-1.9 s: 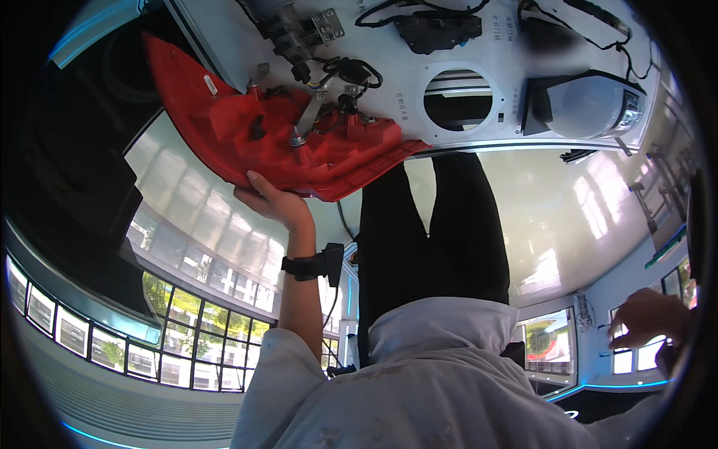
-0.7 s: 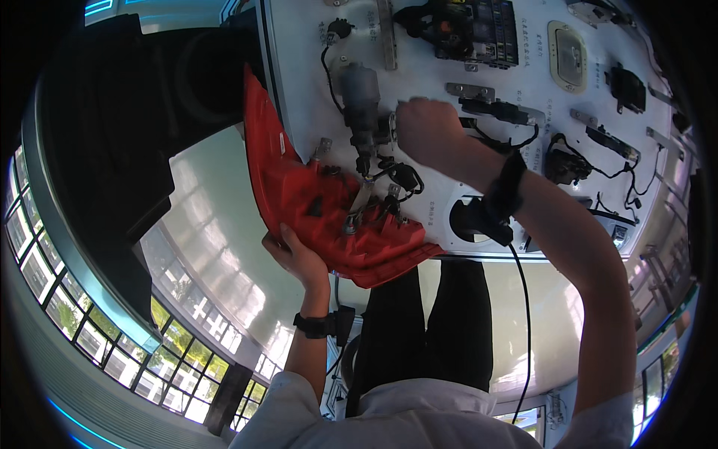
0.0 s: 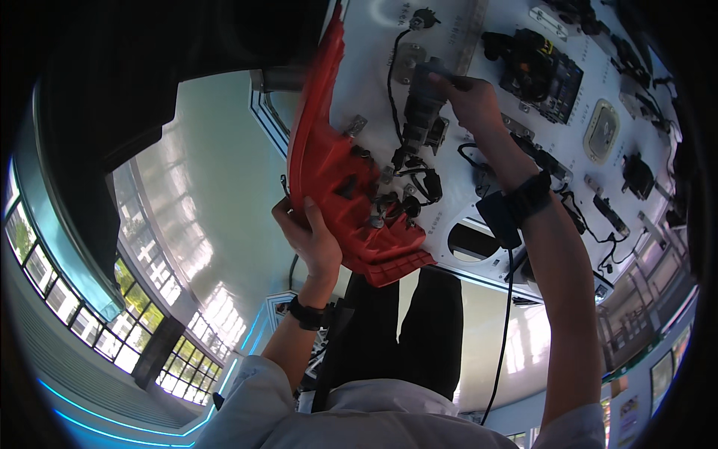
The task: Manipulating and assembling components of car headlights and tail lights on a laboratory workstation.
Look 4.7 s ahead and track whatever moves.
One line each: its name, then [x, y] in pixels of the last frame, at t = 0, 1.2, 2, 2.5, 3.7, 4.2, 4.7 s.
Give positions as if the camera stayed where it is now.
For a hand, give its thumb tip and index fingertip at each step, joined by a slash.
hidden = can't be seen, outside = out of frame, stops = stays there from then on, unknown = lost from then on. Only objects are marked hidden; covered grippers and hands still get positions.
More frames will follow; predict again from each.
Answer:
small metal wrench: [285, 185] [290, 201] [281, 156] [291, 127] hidden hidden hidden
left hand: [307, 196]/[294, 194] [312, 193]/[298, 193] [302, 148]/[272, 144] [312, 127]/[285, 132] [311, 124]/[278, 131] [301, 119]/[274, 130] [304, 122]/[279, 132]
right hand: [430, 78]/[446, 91] [437, 82]/[449, 89] [608, 269]/[609, 259] [605, 271]/[603, 268] stops

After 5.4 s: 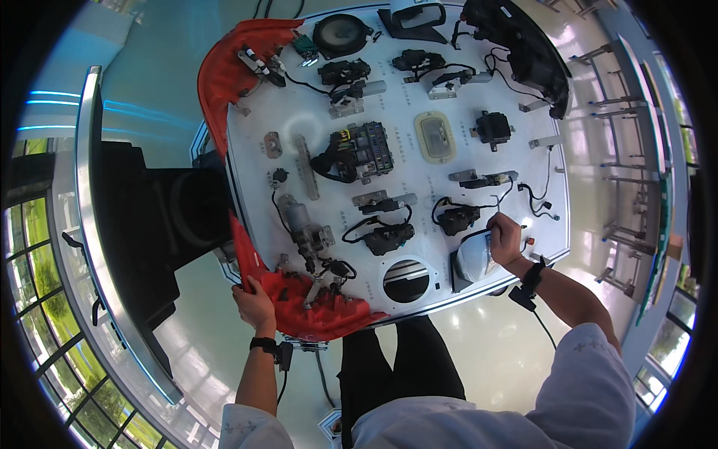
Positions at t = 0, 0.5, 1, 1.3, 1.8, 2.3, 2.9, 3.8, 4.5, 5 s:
right hand: [497, 224]/[492, 224] [499, 222]/[494, 222] [502, 214]/[496, 214] [505, 214]/[498, 213] [501, 211]/[494, 209] [501, 211]/[494, 209] [503, 212]/[497, 207] [501, 213]/[493, 209] [501, 215]/[495, 218] [506, 209]/[500, 205]

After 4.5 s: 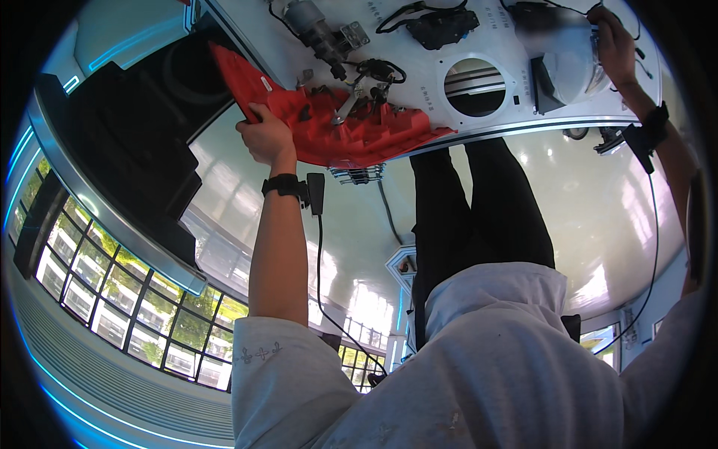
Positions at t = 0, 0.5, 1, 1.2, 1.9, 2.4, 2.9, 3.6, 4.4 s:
small metal wrench: hidden hidden hidden hidden hidden hidden hidden [247, 107] [350, 202]
left hand: [255, 100]/[253, 122] [254, 98]/[252, 121] [255, 98]/[254, 120] [256, 99]/[254, 121] [254, 100]/[253, 122] [251, 106]/[250, 126] [253, 93]/[249, 114] [256, 94]/[246, 113] [358, 212]/[369, 217]
right hand: [602, 19]/[592, 23] [604, 21]/[593, 13] [605, 23]/[596, 16] [605, 23]/[594, 15] [607, 26]/[594, 17] [602, 27]/[591, 20] [607, 23]/[596, 16] [604, 14]/[593, 9] outside

